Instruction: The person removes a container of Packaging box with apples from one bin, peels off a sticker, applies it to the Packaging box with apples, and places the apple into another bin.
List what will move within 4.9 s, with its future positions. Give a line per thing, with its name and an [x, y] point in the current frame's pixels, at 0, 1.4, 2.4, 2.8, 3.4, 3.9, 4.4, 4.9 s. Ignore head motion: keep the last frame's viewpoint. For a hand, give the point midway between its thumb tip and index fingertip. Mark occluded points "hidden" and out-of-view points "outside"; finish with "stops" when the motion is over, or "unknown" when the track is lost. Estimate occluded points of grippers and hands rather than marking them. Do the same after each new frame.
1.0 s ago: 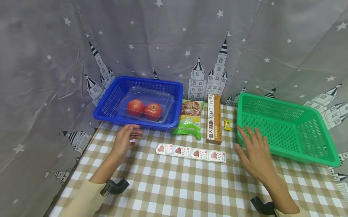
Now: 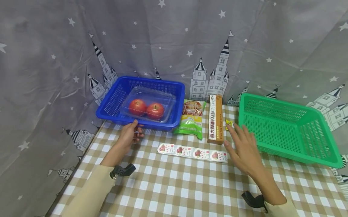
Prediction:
clear plastic box with two apples: [148, 105] [148, 105] [148, 105] [146, 103] [146, 103] [145, 102] [142, 100] [139, 100]
right hand: [218, 132] [165, 111] [153, 101] [154, 96] [157, 103] [156, 103] [154, 100] [156, 99]

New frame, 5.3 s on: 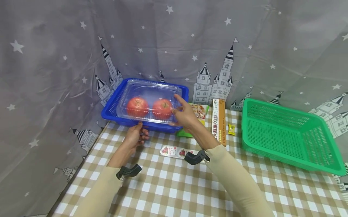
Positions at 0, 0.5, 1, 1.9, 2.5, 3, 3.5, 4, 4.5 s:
clear plastic box with two apples: [150, 102] [159, 107] [172, 131] [190, 174] [193, 182] stops
white strip of fruit stickers: [189, 154] [189, 154] [189, 154] [189, 154] [189, 154] [189, 154] [186, 150] [185, 142] [209, 147]
white sticker with red fruit print: [169, 151] [169, 151] [169, 151] [169, 151] [169, 151] [169, 151] [168, 148] [174, 139] [174, 139]
left hand: [138, 126] [138, 126] [138, 124] [138, 125] [139, 124] [151, 140] [158, 149] [165, 144] [170, 145]
right hand: [168, 102] [181, 108] [195, 129] [213, 178] [215, 186] [214, 168] [182, 154] [169, 141] [167, 140]

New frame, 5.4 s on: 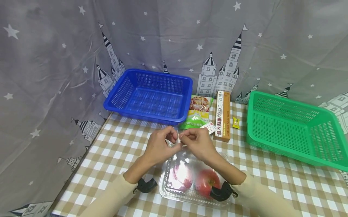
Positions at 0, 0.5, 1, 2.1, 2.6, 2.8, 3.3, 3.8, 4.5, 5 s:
white strip of fruit stickers: [207, 129] [208, 131] [184, 138] [190, 146] [200, 149] stops
white sticker with red fruit print: [179, 137] [180, 137] [196, 129] [198, 144] [198, 161] [200, 164] [200, 169] [201, 170] [198, 174] [198, 174]
left hand: [172, 142] [172, 142] [157, 136] [157, 148] [157, 156] [158, 163] [162, 169] unknown
right hand: [174, 137] [175, 136] [200, 128] [200, 139] [195, 153] [196, 155] [196, 160] [195, 161] [192, 164] [191, 164]

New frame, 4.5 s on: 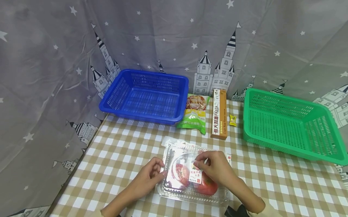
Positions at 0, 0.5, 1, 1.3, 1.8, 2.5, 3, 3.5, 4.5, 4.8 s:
clear plastic box with two apples: [195, 175] [195, 175] [195, 175] [195, 175] [195, 175] [195, 175] [195, 176] [196, 175] [220, 144] [233, 136]
white sticker with red fruit print: [196, 173] [195, 173] [196, 172] [195, 173] [196, 172] [196, 172] [195, 172] [196, 172] [221, 140] [233, 131]
left hand: [159, 170] [159, 170] [160, 170] [160, 170] [159, 169] [159, 161] [163, 166] [163, 166] [185, 134] [197, 124]
right hand: [189, 163] [188, 163] [187, 169] [189, 168] [218, 157] [265, 147] [270, 146] stops

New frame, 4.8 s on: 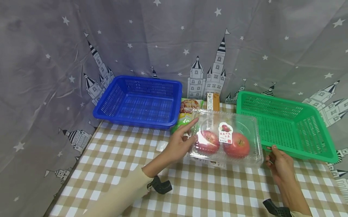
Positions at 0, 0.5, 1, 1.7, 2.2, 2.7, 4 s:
clear plastic box with two apples: [225, 138] [242, 126] [260, 122] [275, 123] [276, 125] [272, 127] [273, 125]
white sticker with red fruit print: [225, 133] [242, 121] [261, 117] [277, 117] [278, 122] [275, 124] [274, 123]
left hand: [190, 127] [209, 115] [227, 110] [246, 109] [251, 111] [251, 112] [255, 114]

